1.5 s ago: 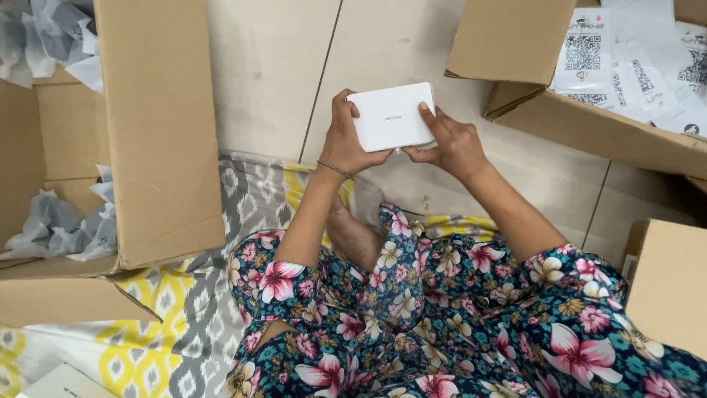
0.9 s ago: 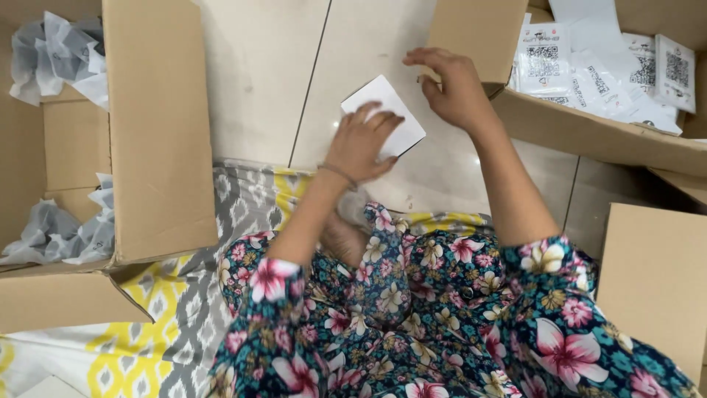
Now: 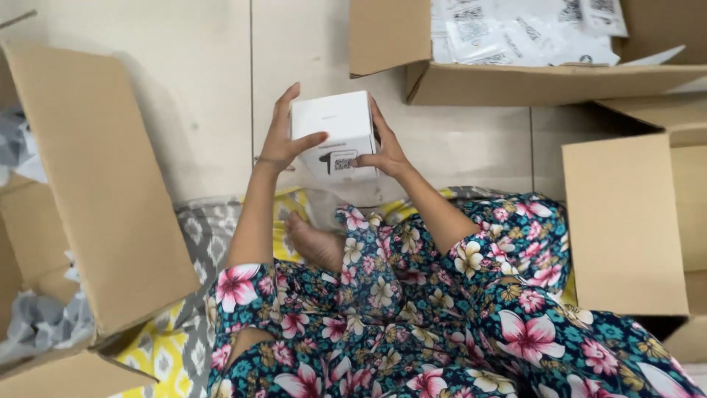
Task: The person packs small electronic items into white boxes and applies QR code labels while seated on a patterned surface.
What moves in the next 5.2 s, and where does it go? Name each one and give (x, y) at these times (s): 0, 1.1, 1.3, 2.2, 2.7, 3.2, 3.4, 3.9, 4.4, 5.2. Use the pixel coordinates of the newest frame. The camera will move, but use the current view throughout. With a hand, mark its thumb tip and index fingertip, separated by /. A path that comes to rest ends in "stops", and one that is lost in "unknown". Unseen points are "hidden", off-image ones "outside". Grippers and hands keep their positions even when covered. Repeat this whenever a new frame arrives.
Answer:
white product box: (335, 137) outside outside hidden hidden hidden hidden hidden hidden hidden
white product box: hidden hidden hidden hidden hidden outside outside outside (222, 310) (317, 186)
left hand: (325, 142)/(304, 92) outside outside outside outside outside outside outside (232, 339)/(187, 220) (314, 258)/(339, 203)
right hand: (354, 164)/(370, 97) outside outside outside outside outside outside outside (267, 339)/(237, 254) (346, 224)/(351, 223)

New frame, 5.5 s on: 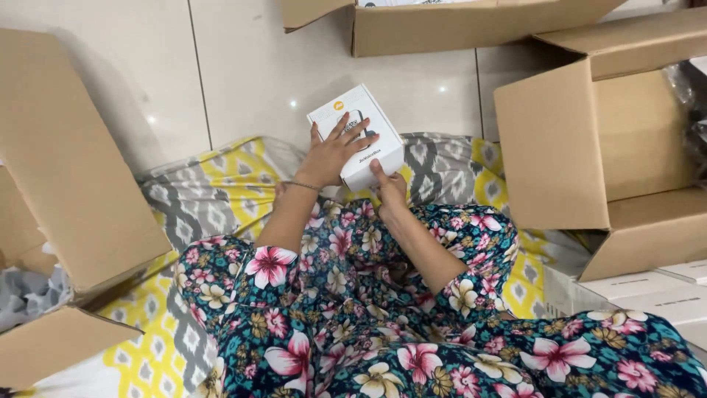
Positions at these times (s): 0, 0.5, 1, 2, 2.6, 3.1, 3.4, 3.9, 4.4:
white product box: (356, 135) (359, 139) (363, 147) (356, 160) (355, 159) (357, 166) stops
plastic-wrapped device with QR code face: hidden hidden hidden hidden hidden outside outside outside (539, 133)
left hand: (350, 174)/(377, 135) (355, 153)/(378, 134) (357, 203)/(367, 148) unknown
right hand: (374, 160)/(376, 169) (394, 167)/(387, 168) (392, 163)/(392, 165) (371, 207)/(369, 204) (385, 169)/(381, 129) outside outside outside (586, 142)/(637, 117)

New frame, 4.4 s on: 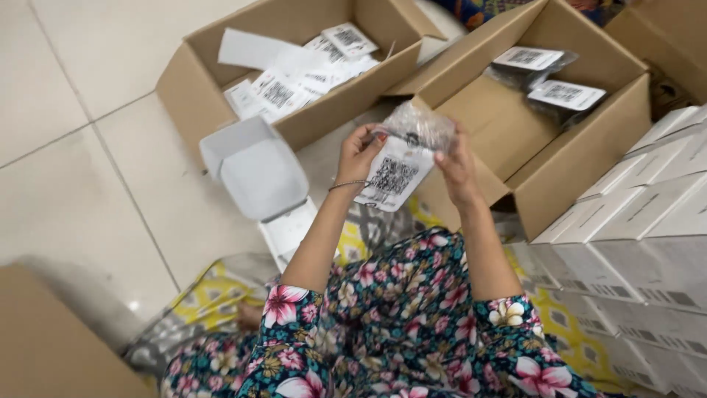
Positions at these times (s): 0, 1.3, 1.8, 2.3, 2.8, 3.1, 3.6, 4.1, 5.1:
white product box: (292, 232) (292, 232) (292, 232) (292, 232) (292, 232) (292, 232) (292, 232) (292, 232) (291, 253)
plastic-wrapped device with QR code face: (398, 164) (294, 253) (275, 253) (286, 248) (286, 248) (286, 248) (286, 248) hidden hidden
white QR code card: (276, 93) (276, 93) (276, 93) (276, 93) (276, 93) (290, 114) (287, 154) (294, 256) (288, 263)
left hand: (382, 137)/(382, 126) (280, 239)/(265, 246) (277, 247)/(256, 241) (305, 193)/(302, 188) (273, 94)/(267, 88) (269, 121)/(270, 123) (259, 132)/(239, 107) (279, 235)/(253, 230) (275, 264)/(255, 229)
right hand: (433, 154)/(456, 123) (325, 233)/(331, 249) (301, 237)/(308, 226) (320, 227)/(325, 224) (286, 101)/(295, 81) (304, 127)/(297, 78) (300, 156)/(309, 109) (307, 242)/(302, 227) (314, 252)/(293, 216)

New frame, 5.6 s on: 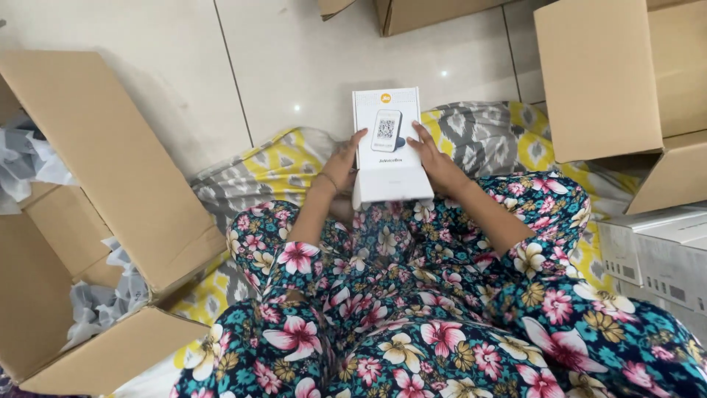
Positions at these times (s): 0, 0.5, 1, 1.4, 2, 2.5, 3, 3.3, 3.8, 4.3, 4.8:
white product box: (389, 144) (389, 116) (390, 129) (392, 128) (390, 129) (389, 127) (409, 123) (424, 135) (640, 329) outside outside
left hand: (357, 168)/(365, 128) (373, 96)/(364, 97) (338, 106)/(345, 84) (351, 128)/(352, 102) (390, 158)/(359, 126) (414, 163)/(375, 142) (376, 134)/(413, 106) (384, 155)/(421, 105) (578, 325)/(601, 266) (553, 391)/(578, 369) (543, 374)/(547, 358)
right hand: (415, 165)/(410, 137) (407, 93)/(414, 100) (427, 109)/(421, 85) (425, 132)/(419, 103) (395, 157)/(415, 127) (411, 123)/(397, 92) (402, 149)/(423, 105) (399, 169)/(429, 118) (668, 352)/(635, 326) outside (649, 339)/(677, 337)

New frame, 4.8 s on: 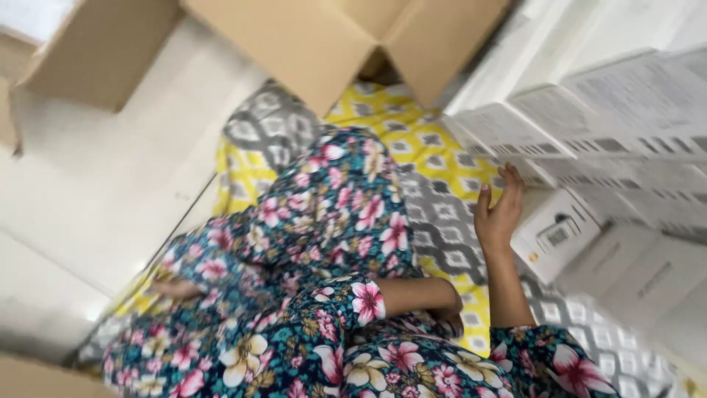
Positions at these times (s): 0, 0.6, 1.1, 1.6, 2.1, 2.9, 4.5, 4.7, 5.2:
white product box: hidden outside outside outside (44, 328) (129, 194) (114, 210) (115, 204) (88, 205)
left hand: (463, 263)/(463, 246) outside outside outside (49, 334)/(7, 331) (181, 182)/(126, 166) unknown
right hand: (485, 185)/(500, 169) outside outside outside (94, 277)/(95, 267) (183, 142)/(202, 140) (185, 219)/(160, 212) (167, 200)/(136, 186) outside

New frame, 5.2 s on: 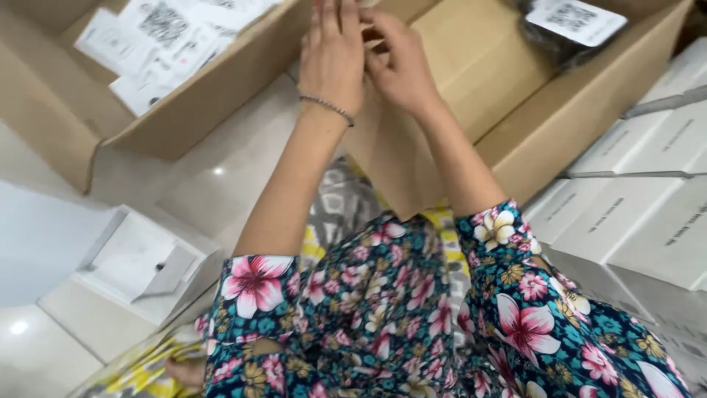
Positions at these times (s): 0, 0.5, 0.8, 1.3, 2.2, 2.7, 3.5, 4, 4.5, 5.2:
plastic-wrapped device with QR code face: (572, 27) (522, 70) (507, 82) (276, 157) (184, 289) (118, 244) (132, 248) (132, 248) (132, 248) hidden
white QR code card: (165, 25) (165, 25) (165, 25) (165, 25) (165, 25) (165, 25) (165, 25) outside outside (150, 237)
left hand: (355, 59)/outside (444, 82)/(450, 37) (461, 75)/(441, 31) (301, 161)/(262, 109) (157, 260)/(154, 243) (103, 224)/(78, 232) (112, 90)/(114, 88) (199, 24)/(179, 19) outside (122, 249)/(78, 258)

